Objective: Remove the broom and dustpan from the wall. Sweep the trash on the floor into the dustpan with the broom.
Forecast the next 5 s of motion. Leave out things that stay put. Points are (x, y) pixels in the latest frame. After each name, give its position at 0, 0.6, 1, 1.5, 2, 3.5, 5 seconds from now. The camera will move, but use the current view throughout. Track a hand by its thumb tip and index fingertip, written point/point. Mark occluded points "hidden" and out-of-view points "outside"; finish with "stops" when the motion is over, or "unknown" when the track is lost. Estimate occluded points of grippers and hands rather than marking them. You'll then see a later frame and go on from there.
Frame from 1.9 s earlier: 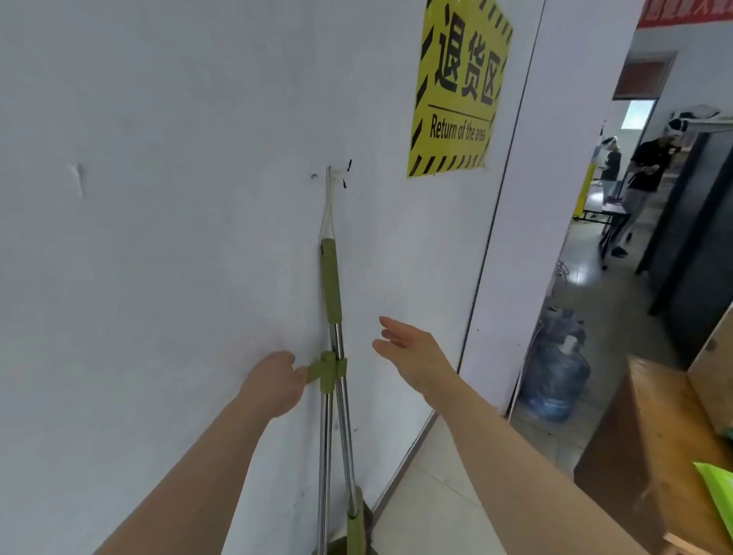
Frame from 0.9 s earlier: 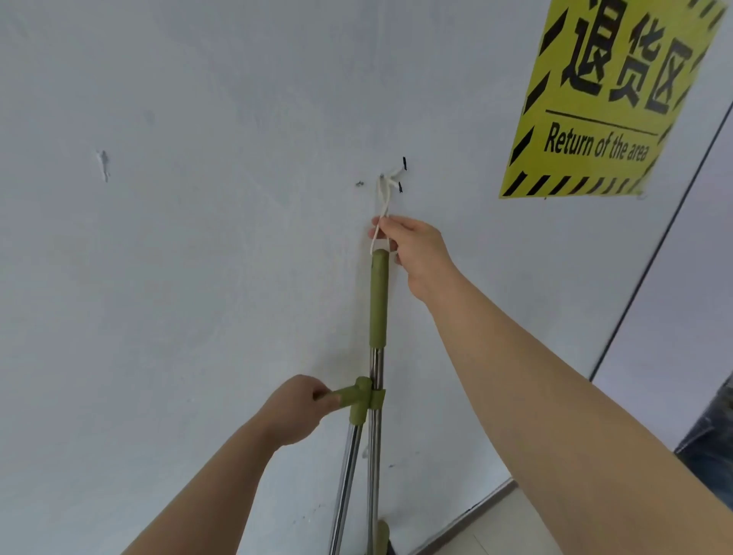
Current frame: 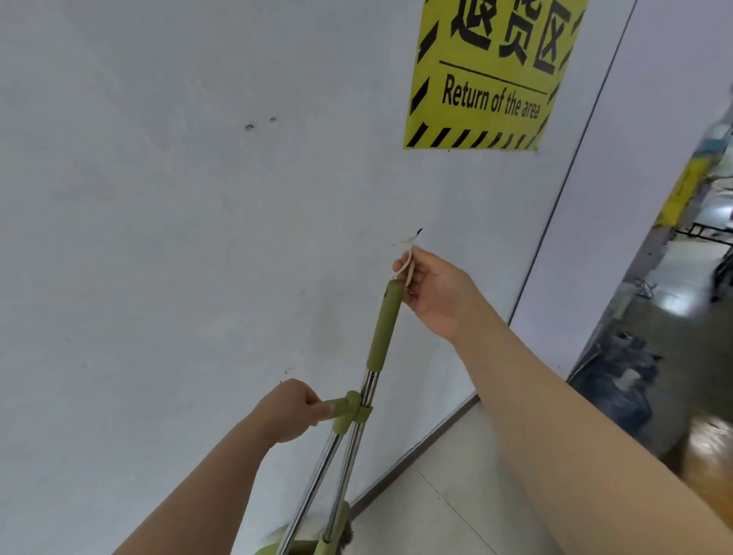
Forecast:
green broom with metal pole: (361, 423) (402, 469) (394, 552) outside outside outside hidden
green long-handled dustpan: (315, 481) (329, 522) outside outside outside outside hidden
left hand: (332, 402)/(319, 421) (383, 447)/(352, 447) (416, 517)/(374, 509) outside outside outside unknown
right hand: (406, 250)/(399, 260) (471, 349)/(463, 353) (497, 436)/(487, 458) outside outside unknown

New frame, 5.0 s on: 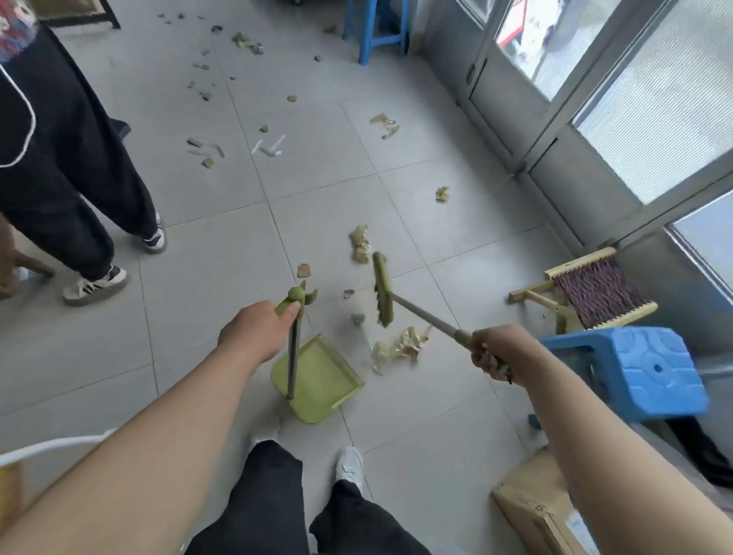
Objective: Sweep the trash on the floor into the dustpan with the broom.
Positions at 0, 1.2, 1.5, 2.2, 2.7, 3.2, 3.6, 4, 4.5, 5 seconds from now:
green broom with metal pole: (415, 310) (354, 286) (343, 313) (282, 225) (255, 235) (271, 210) (320, 161) (364, 124) (395, 138) (328, 111)
green long-handled dustpan: (309, 375) (226, 293) (215, 282) (177, 265) (151, 270) (181, 239) (240, 195) (289, 165) (290, 129) (243, 94)
pile of crumpled tape and cardboard scraps: (399, 347) (307, 267) (287, 256) (293, 220) (315, 219) (315, 219) (335, 203) (355, 188) (355, 188) (338, 175)
left hand: (294, 301)/(276, 327) (250, 239)/(219, 259) (235, 228)/(205, 249) (179, 213)/(149, 238) (156, 198)/(129, 230) (177, 178)/(151, 210) (233, 141)/(210, 170) (288, 114)/(265, 140) (303, 77)/(278, 98) (268, 53)/(242, 70)
right hand: (477, 352)/(474, 355) (380, 336)/(371, 332) (364, 337)/(353, 333) (306, 249)/(299, 242) (304, 240)/(298, 246) (320, 203)/(318, 206) (367, 159)/(364, 155) (418, 134)/(414, 138) (426, 148)/(420, 150) (346, 114)/(337, 111)

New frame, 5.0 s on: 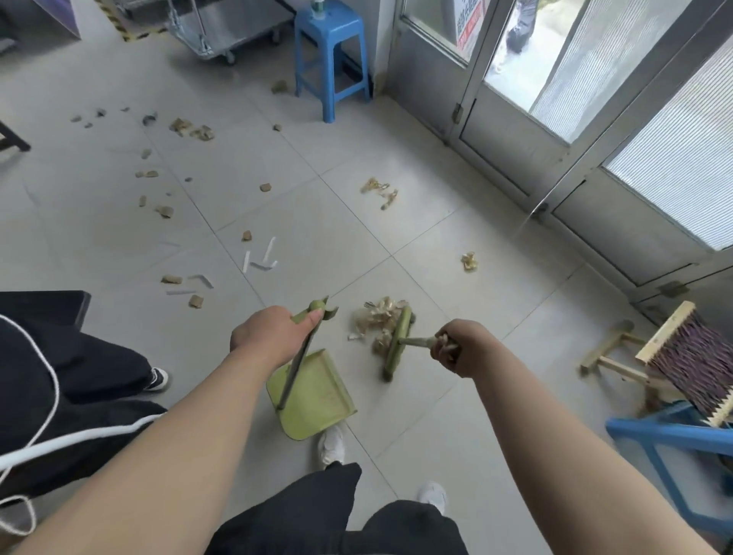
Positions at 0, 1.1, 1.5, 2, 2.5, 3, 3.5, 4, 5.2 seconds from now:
green broom with metal pole: (412, 342) (436, 268) (479, 215) (560, 209) (485, 172) (466, 123) (441, 97) (400, 95) (381, 207)
green long-handled dustpan: (306, 389) (351, 302) (409, 260) (460, 214) (437, 180) (398, 134) (374, 112) (379, 117) (317, 264)
pile of crumpled tape and cardboard scraps: (379, 322) (349, 276) (349, 276) (349, 276) (349, 276) (349, 276) (349, 276) (349, 276) (333, 260)
left hand: (320, 307)/(286, 338) (354, 237)/(323, 265) (408, 197)/(377, 226) (454, 160)/(426, 187) (429, 128)/(405, 151) (391, 82)/(366, 110) (356, 67)/(338, 102) (336, 78)/(332, 113) (267, 202)/(260, 246)
right hand: (441, 343)/(429, 343) (459, 272)/(454, 266) (531, 234)/(519, 236) (589, 220)/(584, 215) (514, 182)/(512, 177) (502, 134)/(497, 134) (458, 94)/(454, 92) (417, 98)/(413, 92) (386, 194)/(378, 193)

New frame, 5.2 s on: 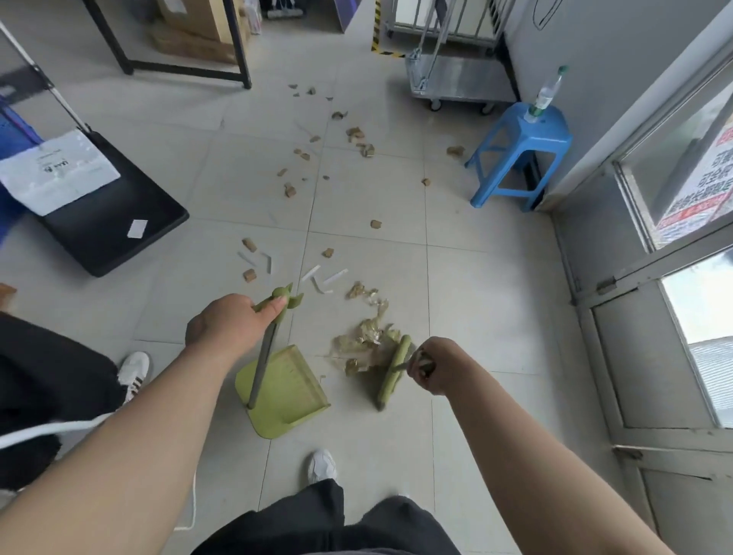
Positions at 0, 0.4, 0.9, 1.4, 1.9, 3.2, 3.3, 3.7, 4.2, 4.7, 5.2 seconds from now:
green broom with metal pole: (400, 367) (354, 303) (342, 286) (321, 334) (386, 259) (245, 194) (251, 188) (301, 154) (334, 155) (391, 150) (405, 108)
green long-handled dustpan: (277, 387) (246, 395) (229, 409) (241, 418) (304, 367) (219, 257) (221, 250) (244, 220) (278, 187) (317, 165) (355, 147)
pile of crumpled tape and cardboard scraps: (365, 335) (343, 287) (327, 258) (333, 257) (333, 257) (333, 257) (333, 257) (320, 159) (344, 145) (356, 191) (357, 196)
left hand: (282, 294)/(245, 328) (238, 318)/(204, 357) (218, 321)/(188, 363) (210, 333)/(184, 382) (262, 296)/(245, 341) (169, 208)/(164, 245) (173, 201)/(168, 238) (201, 171)/(194, 206) (241, 127)/(229, 164) (290, 106)/(274, 137) (336, 81)/(318, 108)
right hand: (414, 360)/(409, 350) (384, 312)/(378, 302) (395, 286)/(382, 289) (374, 303)/(374, 309) (425, 241)/(426, 244) (276, 180)/(273, 176) (283, 171)/(281, 167) (334, 139)/(329, 137) (381, 133)/(382, 132) (429, 128)/(433, 127) (461, 90)/(462, 95)

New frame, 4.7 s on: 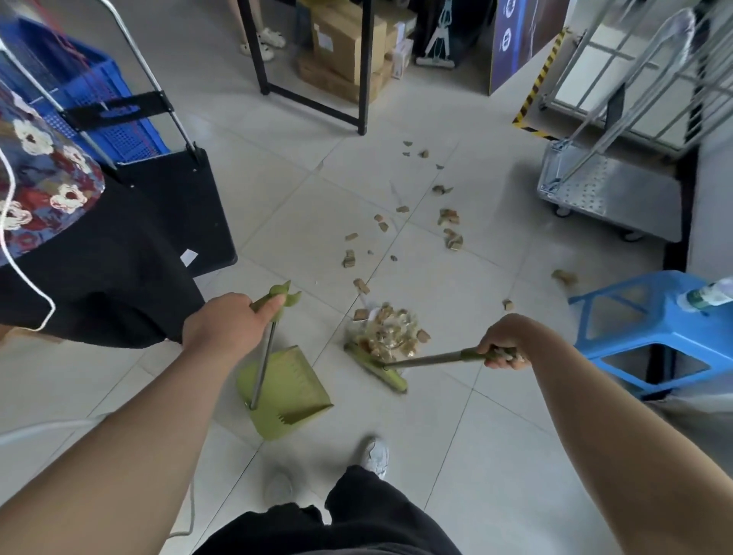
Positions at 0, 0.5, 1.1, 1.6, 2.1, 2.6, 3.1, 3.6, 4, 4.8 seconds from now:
green broom with metal pole: (418, 362) (460, 315) (574, 350) (507, 309) (553, 273) (606, 255) (660, 217) (678, 216) (634, 212) (525, 200)
green long-handled dustpan: (278, 387) (347, 374) (417, 331) (425, 266) (462, 222) (548, 213) (594, 218) (600, 194) (577, 190) (479, 179)
pile of crumpled tape and cardboard scraps: (389, 333) (403, 313) stops
left hand: (279, 294)/(244, 326) (361, 271)/(324, 298) (442, 231)/(399, 253) (454, 183)/(413, 201) (506, 158)/(462, 171) (565, 152)/(519, 175) (607, 148)/(563, 171) (605, 149)/(561, 171) (578, 148)/(542, 169) (477, 121)/(450, 147)
right hand: (486, 356)/(491, 361) (557, 329)/(558, 336) (632, 379)/(621, 379) (542, 335)/(539, 326) (602, 314)/(596, 313) (637, 273)/(641, 267) (694, 249)/(704, 247) (691, 236)/(699, 232) (634, 231)/(624, 233) (557, 208)/(558, 201)

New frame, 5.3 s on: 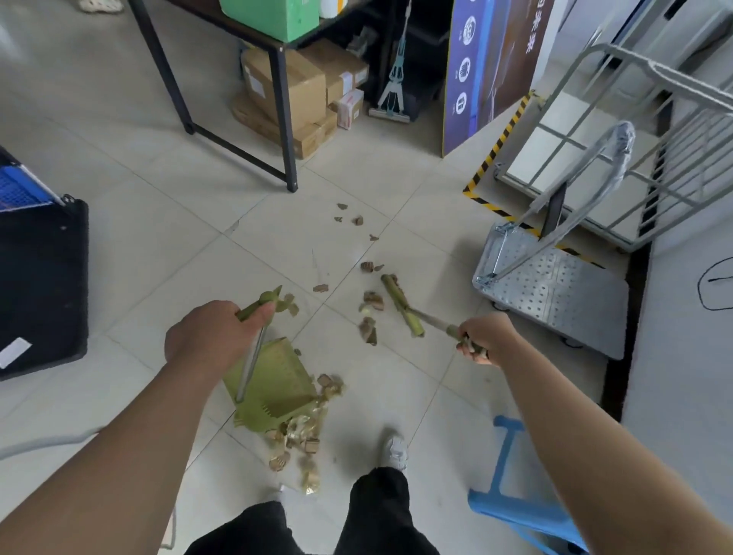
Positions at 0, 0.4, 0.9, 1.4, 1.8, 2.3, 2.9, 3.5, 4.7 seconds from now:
green broom with metal pole: (426, 319) (421, 300) (437, 293) (469, 243) (435, 209) (425, 183) (437, 138) (430, 172) (411, 202)
green long-handled dustpan: (268, 380) (326, 361) (376, 359) (397, 289) (378, 232) (371, 195) (399, 173) (430, 214) (451, 276)
left hand: (271, 300)/(232, 340) (291, 298)/(260, 345) (341, 271)/(318, 317) (370, 221)/(348, 259) (353, 179)/(335, 212) (352, 145)/(337, 173) (357, 135)/(355, 174) (375, 188)/(390, 222) (393, 242)/(414, 284)
right hand: (471, 341)/(465, 339) (450, 301)/(448, 299) (489, 275)/(489, 279) (504, 251)/(500, 252) (460, 219)/(459, 213) (469, 174)/(470, 170) (457, 134)/(455, 130) (445, 161)/(444, 158) (432, 178)/(435, 175)

